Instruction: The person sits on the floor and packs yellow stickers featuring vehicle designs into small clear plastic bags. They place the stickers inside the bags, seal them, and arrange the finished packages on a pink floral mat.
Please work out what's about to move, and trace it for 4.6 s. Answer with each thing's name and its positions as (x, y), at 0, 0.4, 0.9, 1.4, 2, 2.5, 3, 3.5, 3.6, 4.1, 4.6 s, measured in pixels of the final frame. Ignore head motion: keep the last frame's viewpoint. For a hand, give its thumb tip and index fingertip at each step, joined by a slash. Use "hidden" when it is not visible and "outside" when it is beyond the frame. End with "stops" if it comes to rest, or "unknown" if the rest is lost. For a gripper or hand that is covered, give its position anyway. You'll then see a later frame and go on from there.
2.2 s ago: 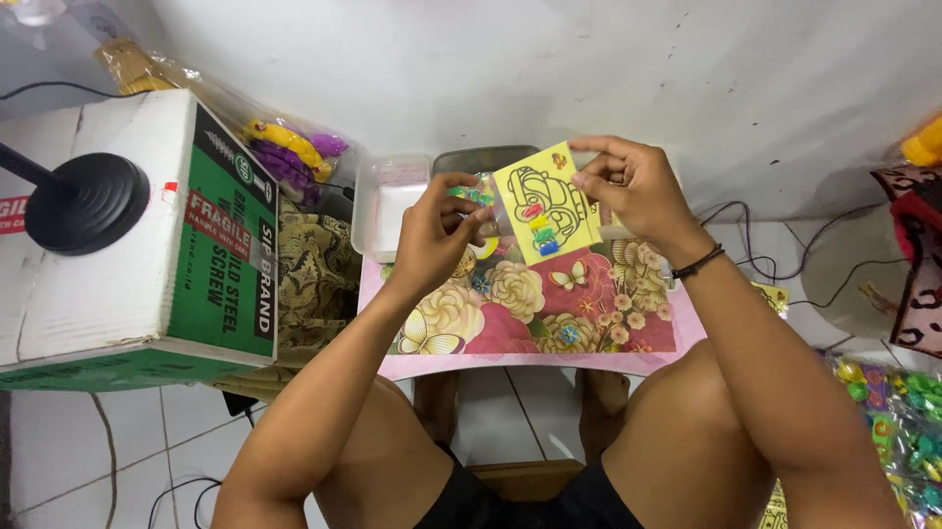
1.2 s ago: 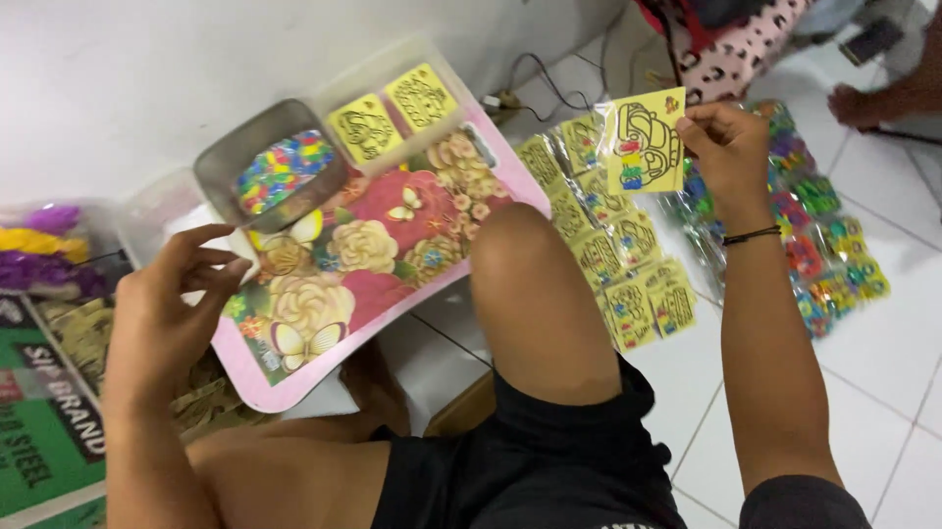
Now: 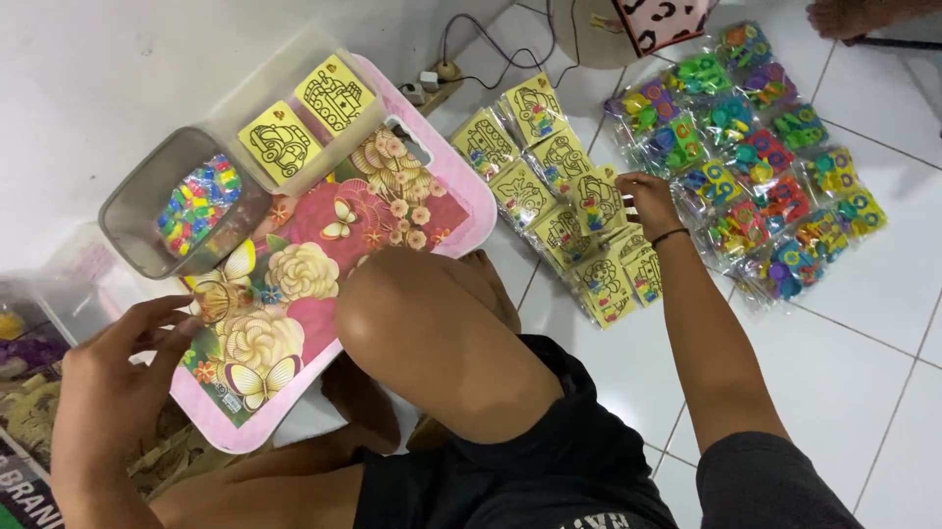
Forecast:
bagged yellow vehicle sticker with colored pieces: (595, 200) (538, 178) (496, 140) (492, 141) (503, 131) (505, 133) hidden hidden hidden hidden hidden
left hand: (194, 334)/(176, 305) (195, 327)/(187, 299) (209, 317)/(204, 291) (219, 309)/(215, 283) (215, 319)/(217, 289) (219, 314)/(221, 288) (218, 350)/(221, 320) (188, 381)/(190, 355) (188, 382)/(188, 359) (199, 370)/(197, 348) (202, 358)/(202, 336)
right hand: (618, 181)/(615, 182) (556, 159)/(552, 162) (511, 123)/(509, 122) (519, 129)/(520, 100) (520, 146)/(530, 125) (528, 114)/(532, 88) outside (72, 243)/(57, 235) (99, 287)/(96, 278) (139, 268)/(142, 274) (144, 261)/(141, 267)

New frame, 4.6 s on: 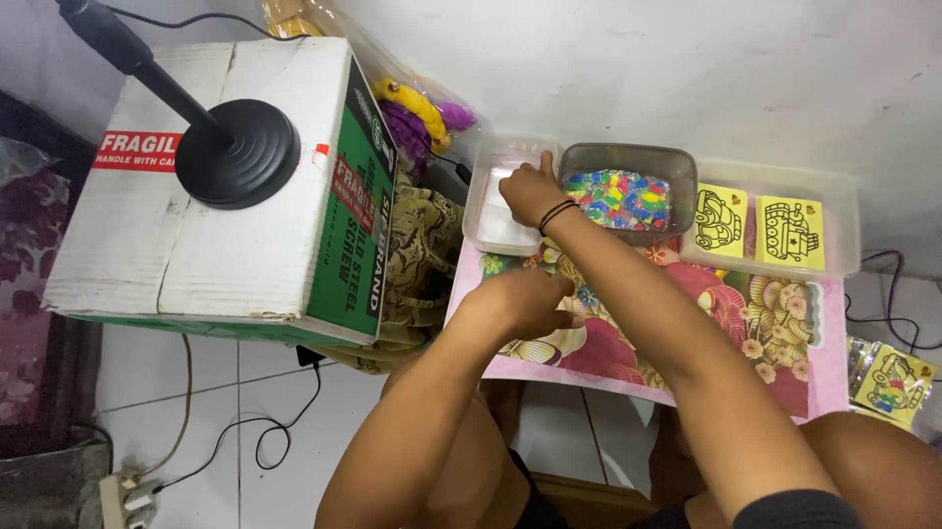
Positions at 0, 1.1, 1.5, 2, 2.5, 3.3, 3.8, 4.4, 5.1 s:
small clear plastic bag: (508, 198) (631, 252) (727, 247) (755, 255) (735, 261) (703, 276) (694, 279) (680, 280) (681, 281)
left hand: (572, 322)/(561, 299) (627, 235)/(608, 247) (703, 236)/(697, 223) (748, 252)/(741, 240) (747, 267)/(725, 251) (684, 291)/(677, 278) (665, 310)/(680, 271) (655, 295)/(669, 263) (654, 297)/(665, 266)
right hand: (527, 201)/(519, 201) (663, 290)/(665, 297) (747, 263)/(784, 238) (774, 280)/(783, 251) (783, 262)/(784, 237) (756, 276)/(731, 275) (735, 279)/(696, 286) (750, 265)/(741, 252) (745, 259)/(741, 246)

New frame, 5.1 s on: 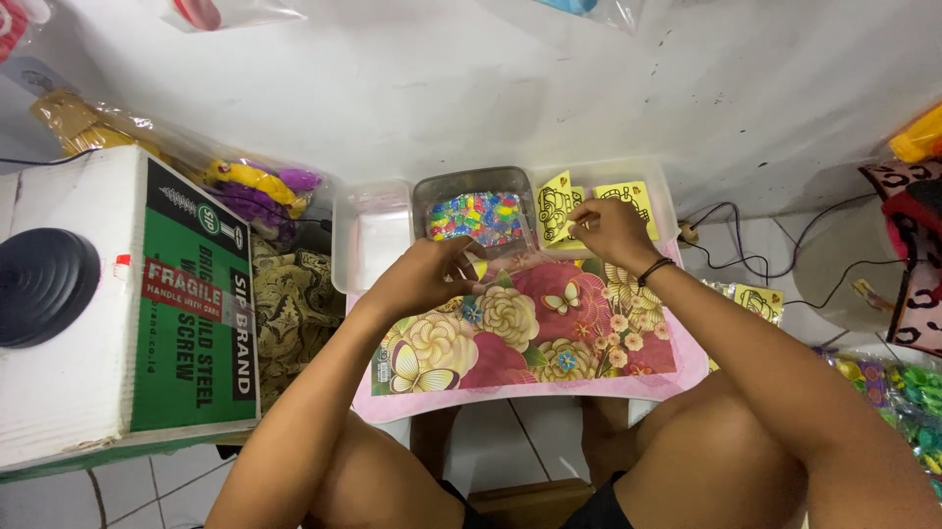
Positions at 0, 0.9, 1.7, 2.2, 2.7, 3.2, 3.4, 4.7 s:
small clear plastic bag: (496, 270) (496, 273) (494, 288) (497, 283) (498, 282) (502, 284) (508, 289) (512, 257)
yellow beetle car sticker: (555, 207) (590, 201) (572, 235) (576, 223) (574, 228) (562, 245) (556, 249) (519, 259)
left hand: (476, 292)/(482, 261) (481, 291)/(487, 261) (492, 278)/(511, 283) (493, 267)/(517, 273) (496, 265)/(520, 277) (501, 270)/(519, 284) (508, 288)/(518, 294) (504, 252)/(514, 263)
right hand: (576, 233)/(571, 222) (633, 177)/(653, 140) (606, 199)/(615, 161) (613, 188)/(626, 154) (612, 191)/(620, 157) (592, 206)/(599, 167) (579, 207)/(590, 174) (563, 230)/(550, 204)

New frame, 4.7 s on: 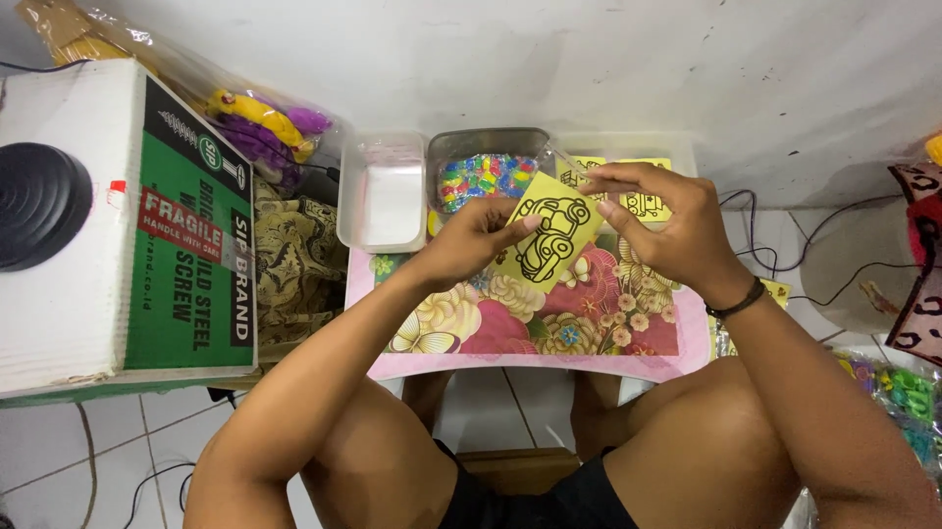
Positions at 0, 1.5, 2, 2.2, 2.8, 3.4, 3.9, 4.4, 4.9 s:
small clear plastic bag: (542, 228) (560, 221) (560, 227) (560, 230) (556, 224) (541, 195) (494, 196) (423, 166) (396, 170)
yellow beetle car sticker: (549, 231) (558, 227) (558, 234) (555, 239) (552, 231) (530, 197) (480, 198) (403, 173) (380, 179)
left hand: (531, 222)/(540, 234) (514, 226)/(525, 227) (518, 232)/(529, 232) (516, 235)/(525, 234) (509, 203)/(521, 197) (499, 199)/(511, 193) (444, 199)/(456, 183) (373, 181)/(385, 165) (351, 184)/(365, 174)
right hand: (602, 203)/(592, 173) (601, 196)/(604, 156) (595, 207)/(593, 187) (592, 215)/(589, 188) (600, 214)/(597, 177) (602, 184)/(603, 163) (584, 176)/(570, 190) (555, 152)/(545, 139) (484, 183)/(475, 180)

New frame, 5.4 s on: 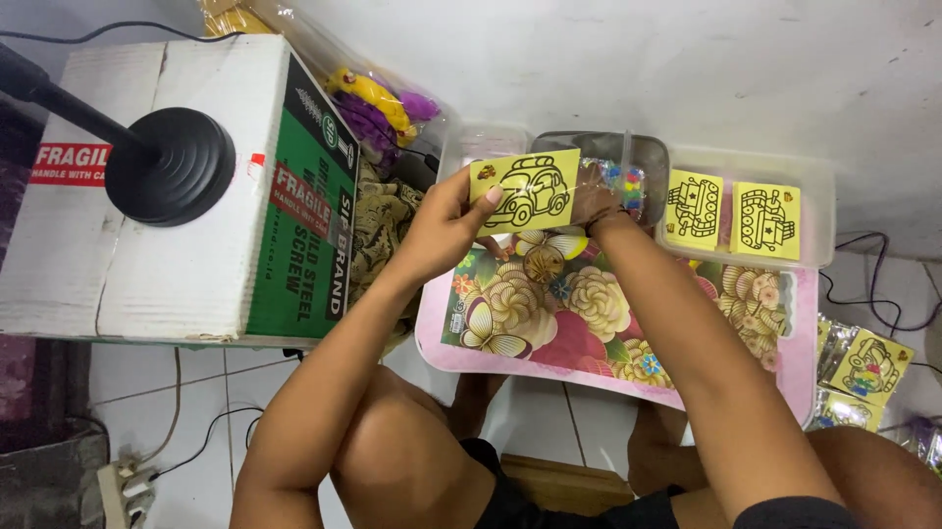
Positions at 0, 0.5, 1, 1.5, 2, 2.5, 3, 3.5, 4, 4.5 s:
small clear plastic bag: (540, 187) (549, 192) (580, 208) (615, 223) (648, 245) (649, 244) (658, 261) (654, 276) (673, 282) (672, 286)
yellow beetle car sticker: (525, 193) (530, 198) (556, 211) (589, 226) (619, 247) (629, 246) (641, 263) (636, 276) (655, 282) (654, 286)
strip of small colorful packets: hidden hidden (699, 197) (750, 226) (729, 237) (686, 234) (694, 244) (644, 262) (638, 252) (637, 255)
left hand: (494, 192)/(505, 173) (498, 198)/(509, 176) (525, 208)/(538, 194) (565, 223)/(574, 211) (591, 239)/(602, 229) (599, 243)/(610, 229) (600, 254)/(616, 237) (617, 268)/(614, 260) (626, 278)/(633, 276) (622, 263)/(625, 286)
right hand: (553, 191)/(553, 169) (564, 191)/(576, 162) (686, 205)/(694, 189) (743, 230)/(745, 193) (737, 243)/(746, 220) (703, 238)/(733, 219) (681, 248)/(698, 211) (649, 272)/(670, 273) (673, 259)/(673, 251) (674, 264)/(672, 244)

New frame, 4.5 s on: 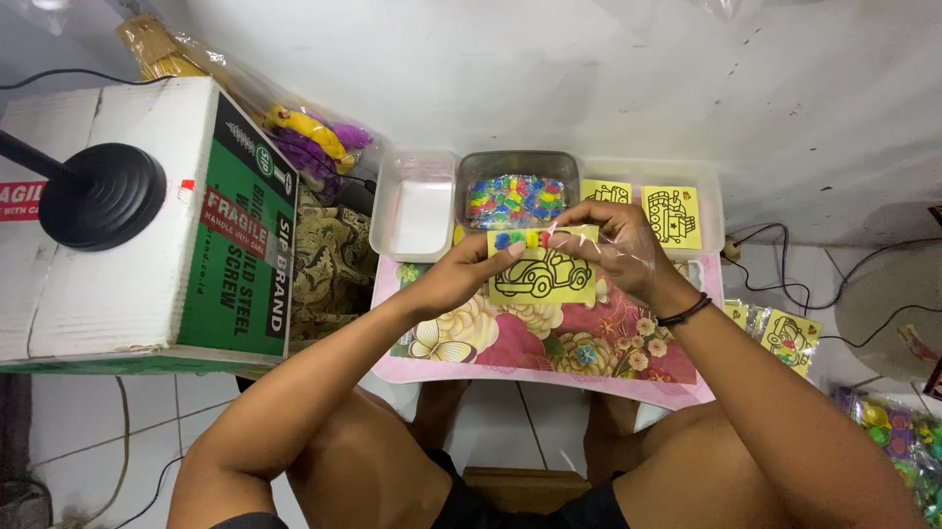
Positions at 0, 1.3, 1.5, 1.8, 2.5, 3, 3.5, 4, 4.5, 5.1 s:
small clear plastic bag: (556, 264) (502, 201) (504, 204) (501, 206) (501, 212) (500, 211) (500, 211) (499, 207) (505, 213) (535, 238)
yellow beetle car sticker: (542, 266) (486, 210) (488, 211) (487, 212) (484, 217) (484, 218) (484, 218) (482, 213) (487, 219) (519, 243)
strip of small colorful packets: (524, 240) (460, 191) (463, 192) (462, 191) (463, 198) (463, 199) (462, 197) (459, 194) (458, 195) (492, 217)
left hand: (512, 248)/(520, 270) (452, 199)/(470, 201) (453, 202)/(473, 206) (452, 206)/(473, 211) (456, 208)/(473, 225) (456, 206)/(469, 230) (452, 207)/(467, 228) (450, 204)/(469, 213) (449, 199)/(467, 218) (479, 216)/(496, 236)
right hand: (552, 243)/(552, 227) (508, 293)/(490, 272) (500, 296)/(483, 280) (496, 289)/(482, 282) (490, 288)/(485, 283) (496, 298)/(483, 284) (497, 280)/(488, 279) (540, 251)/(541, 246) (620, 204)/(616, 196) (578, 242)/(573, 223)

